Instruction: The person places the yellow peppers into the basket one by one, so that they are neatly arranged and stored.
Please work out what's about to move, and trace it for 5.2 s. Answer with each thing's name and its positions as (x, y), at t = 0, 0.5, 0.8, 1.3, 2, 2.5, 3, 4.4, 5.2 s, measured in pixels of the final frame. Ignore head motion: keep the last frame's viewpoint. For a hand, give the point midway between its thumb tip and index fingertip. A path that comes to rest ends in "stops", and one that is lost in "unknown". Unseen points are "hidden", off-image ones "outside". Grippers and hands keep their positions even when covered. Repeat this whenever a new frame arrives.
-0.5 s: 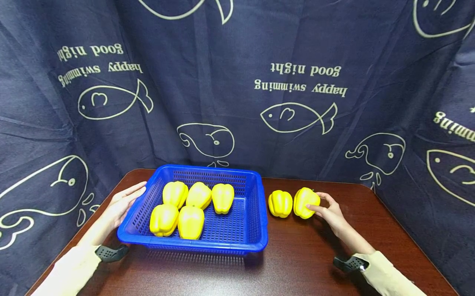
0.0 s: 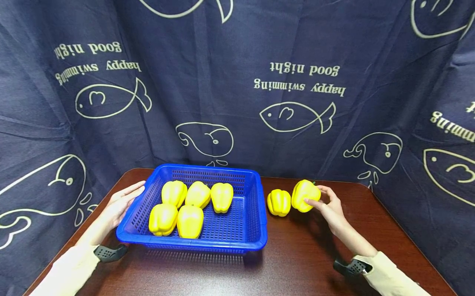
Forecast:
yellow bell pepper: (306, 196) (301, 183) (289, 183) (266, 187) (239, 198) (228, 205) (222, 213) (216, 226) (216, 225)
right hand: (312, 194) (308, 181) (296, 181) (273, 185) (244, 194) (232, 201) (225, 210) (220, 223) (220, 221)

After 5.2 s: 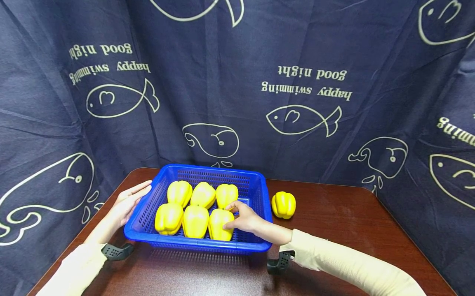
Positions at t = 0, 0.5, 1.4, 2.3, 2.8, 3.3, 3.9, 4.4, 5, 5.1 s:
right hand: (225, 221) (226, 219) (237, 205) (265, 191) (282, 189) (288, 192) (293, 197) (292, 200) stops

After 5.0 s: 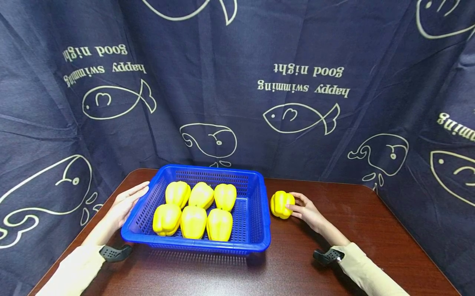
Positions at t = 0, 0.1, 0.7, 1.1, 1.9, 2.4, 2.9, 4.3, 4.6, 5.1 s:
yellow bell pepper: (282, 205) (282, 205) (282, 205) (284, 201) (281, 186) (265, 184) (236, 183) (188, 188) (185, 190) (184, 191)
right hand: (289, 201) (289, 201) (287, 202) (291, 197) (289, 183) (272, 180) (243, 178) (192, 182) (189, 184) (187, 186)

